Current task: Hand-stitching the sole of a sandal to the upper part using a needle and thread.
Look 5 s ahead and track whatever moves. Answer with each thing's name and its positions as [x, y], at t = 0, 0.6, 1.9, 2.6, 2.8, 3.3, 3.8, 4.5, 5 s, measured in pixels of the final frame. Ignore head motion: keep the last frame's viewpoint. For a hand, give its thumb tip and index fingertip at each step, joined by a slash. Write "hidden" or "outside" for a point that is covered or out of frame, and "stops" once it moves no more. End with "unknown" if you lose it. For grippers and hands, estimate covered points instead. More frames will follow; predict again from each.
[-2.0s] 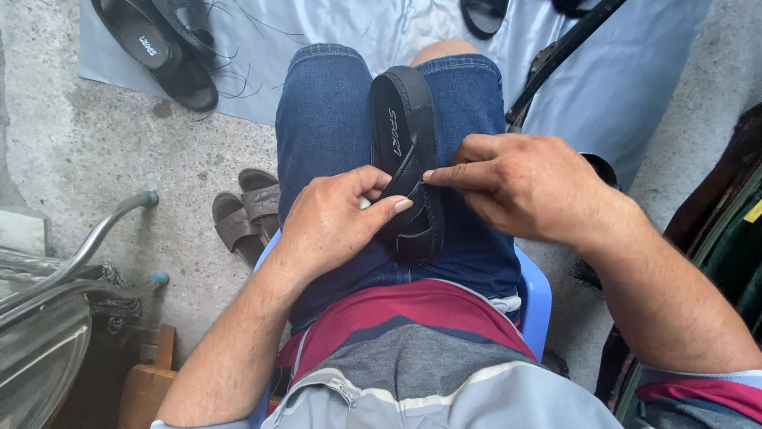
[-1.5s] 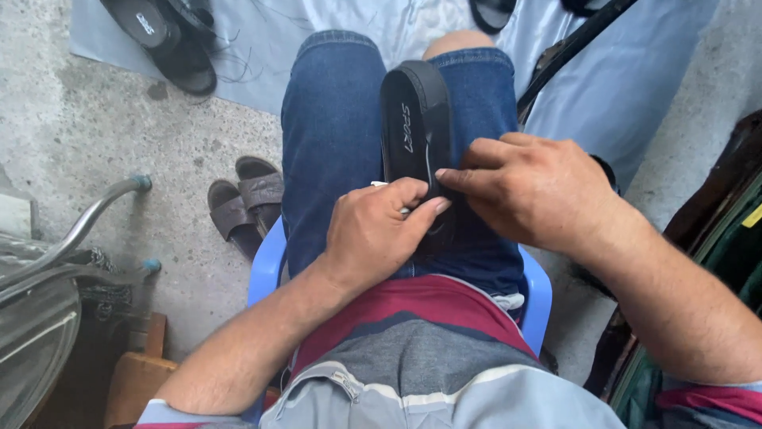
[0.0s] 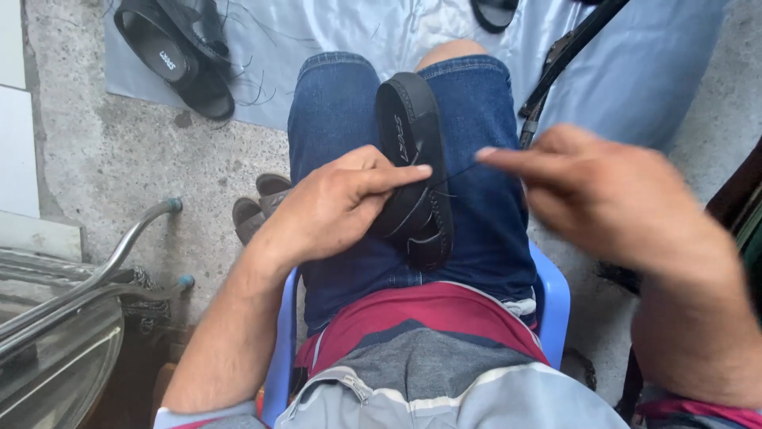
stitching awl with brass collar: hidden [495, 170] [483, 179] [496, 193] [495, 177] [436, 184] [434, 183] hidden hidden
black stitching thread: [455, 175] [440, 170] [442, 176] [447, 188] [453, 187] hidden hidden hidden hidden
left hand: [390, 193]/[430, 168] [428, 181]/[433, 173] [255, 126]/[291, 150] [354, 188]/[369, 172] [267, 171]/[258, 177] [404, 206]/[401, 197] [402, 205]/[399, 196] [439, 214]/[442, 201] [425, 214]/[426, 207]
right hand: [527, 201]/[473, 162] [451, 183]/[445, 173] [447, 174]/[442, 172] [463, 200]/[457, 188] [510, 213]/[480, 173] [474, 189]/[436, 176] [476, 187]/[433, 175] [477, 188]/[449, 177] [460, 187]/[437, 183]

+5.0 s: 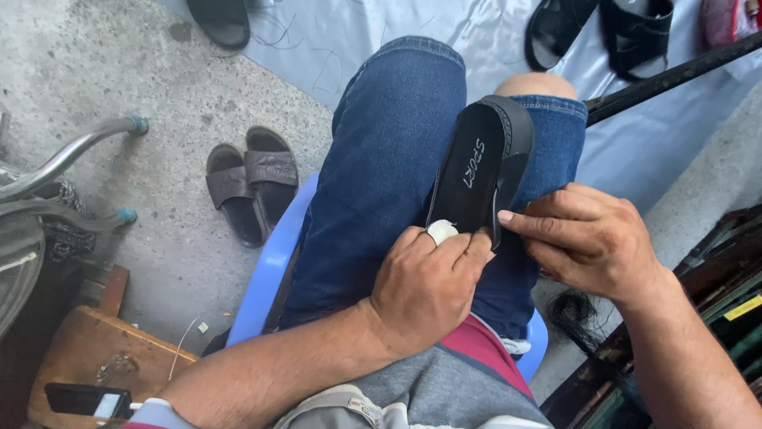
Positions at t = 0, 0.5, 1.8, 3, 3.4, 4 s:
black cross-strap sandal: [482, 181] [480, 180] [493, 191] [494, 193] [494, 208] [485, 203]
stitching awl with brass collar: hidden hidden hidden [525, 237] [542, 231] [572, 221]
black stitching thread: hidden hidden hidden [494, 234] [513, 228] [547, 218]
left hand: [489, 249]/[485, 239] [488, 246]/[485, 238] [464, 227]/[494, 198] [486, 249]/[492, 247] [446, 232]/[479, 194] [409, 201]/[446, 199]
right hand: [522, 229]/[502, 218] [512, 224]/[503, 218] [515, 245]/[500, 211] [508, 246]/[507, 242] [713, 202]/outside [532, 210]/[537, 204]

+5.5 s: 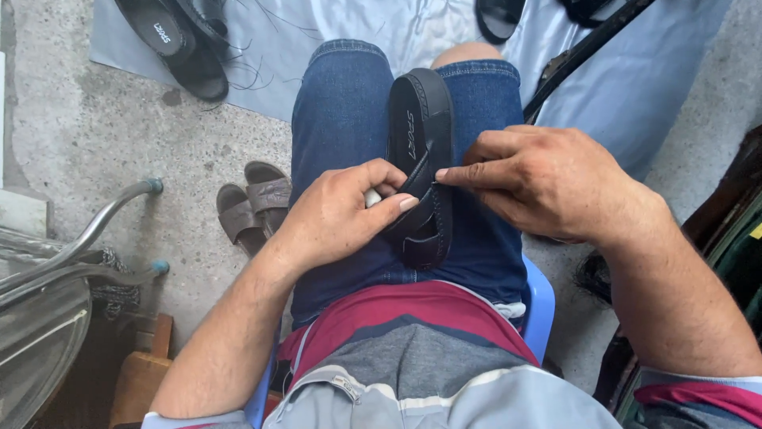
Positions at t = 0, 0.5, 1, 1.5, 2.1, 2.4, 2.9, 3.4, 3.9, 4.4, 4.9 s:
stitching awl with brass collar: [436, 182] hidden hidden hidden hidden hidden [467, 174] [480, 180] [494, 185] [501, 195] [503, 207]
black stitching thread: hidden hidden hidden [416, 178] [466, 170] [473, 171] [450, 194] [453, 188] [457, 179] [443, 178] [446, 192]
left hand: [409, 203]/[405, 188] [430, 203]/[428, 204] [425, 205]/[422, 193] [399, 189]/[412, 186] [394, 186]/[447, 162] [455, 201]/[459, 158] [445, 210]/[443, 202] [414, 219]/[433, 187] [346, 190]/[369, 200] [396, 194]/[418, 172] [358, 200]/[385, 171]
right hand: [468, 190]/[437, 175] [470, 197]/[446, 177] [450, 182]/[463, 188] [453, 190]/[441, 175] [530, 201]/[487, 154] [536, 201]/[493, 159] [464, 181]/[473, 176] unknown

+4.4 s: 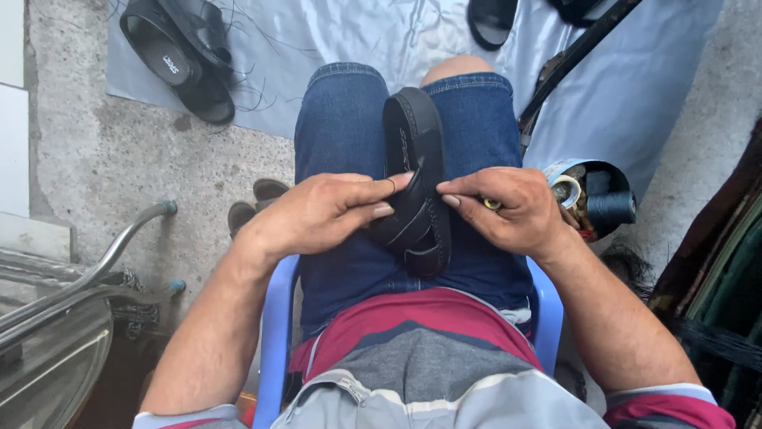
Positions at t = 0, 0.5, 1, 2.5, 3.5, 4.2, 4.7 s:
black cross-strap sandal: [416, 181] [412, 191] [414, 186] [413, 167] [414, 166] [414, 169] [415, 175]
stitching awl with brass collar: [491, 204] [493, 215] [444, 200] hidden hidden hidden hidden
black stitching thread: [433, 191] [437, 203] hidden hidden hidden hidden [364, 218]
left hand: [388, 208]/[409, 186] [353, 216]/[377, 187] [393, 219]/[395, 163] [441, 217]/[436, 203] [421, 224]/[421, 207] [424, 224]/[426, 206] [350, 226]/[353, 224]
right hand: [447, 195]/[440, 189] [455, 214]/[442, 197] [481, 208]/[444, 194] [474, 197]/[445, 179] [478, 200]/[445, 190] [456, 195]/[444, 184] [456, 197]/[440, 185]

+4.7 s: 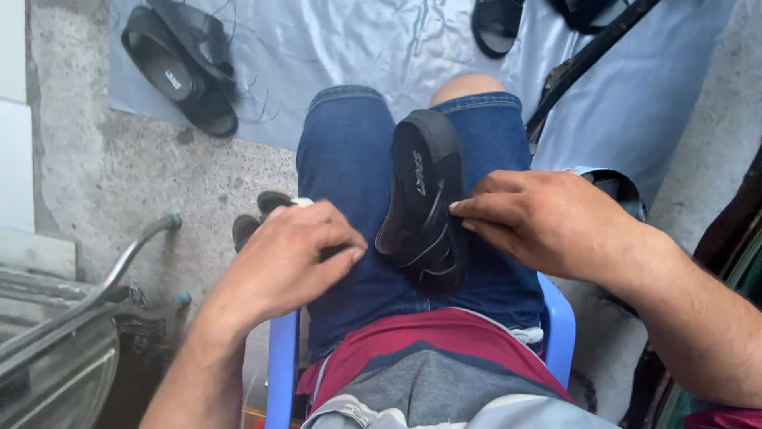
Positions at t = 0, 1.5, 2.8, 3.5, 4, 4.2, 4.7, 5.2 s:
black cross-strap sandal: [426, 200] [439, 202] [433, 216] [431, 216] [429, 219] [429, 219] [430, 206] [429, 204]
stitching awl with brass collar: hidden [538, 250] hidden [512, 216] [640, 109] [480, 216] [445, 218] hidden
black stitching thread: [374, 245] [472, 221] [466, 233] [456, 208] [479, 210] [459, 222] hidden hidden
left hand: [360, 254]/[363, 250] [458, 234]/[461, 223] [389, 243]/[397, 224] [403, 230]/[422, 208] [257, 209]/[250, 200] [406, 252]/[408, 188] [422, 239]/[419, 225] [445, 238]/[441, 228]
right hand: [469, 224]/[453, 211] [510, 268]/[485, 197] [480, 228]/[477, 200] [466, 206]/[464, 203] [616, 173]/[632, 117] [524, 236]/[486, 211] [484, 226]/[445, 212] [477, 229]/[455, 211]

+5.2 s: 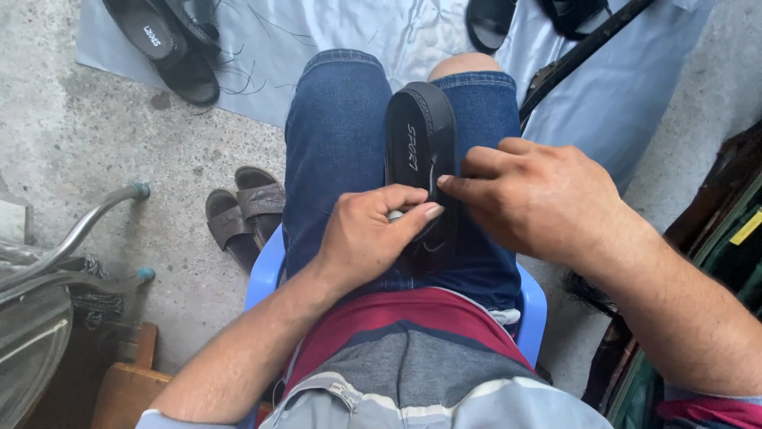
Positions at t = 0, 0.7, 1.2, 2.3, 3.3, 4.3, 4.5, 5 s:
black cross-strap sandal: [421, 173] [426, 172] [426, 174] [433, 163] [427, 182] [428, 188] [423, 182] [420, 179]
stitching awl with brass collar: hidden hidden hidden hidden hidden [511, 193] [510, 188] [526, 182]
black stitching thread: hidden [371, 220] [414, 180] [480, 185] [482, 207] [460, 182] [455, 173] hidden
left hand: [435, 208]/[431, 199] [355, 228]/[360, 227] [398, 180]/[396, 154] [462, 202]/[466, 177] [430, 218]/[434, 211] [394, 205]/[407, 173] [395, 204]/[413, 182] [260, 195]/[235, 226]
right hand: [467, 200]/[446, 181] [459, 195]/[446, 180] [458, 205]/[444, 182] [527, 204]/[489, 162] [570, 216]/[548, 189] [465, 178]/[460, 171] [467, 171]/[460, 166] [502, 201]/[498, 186]

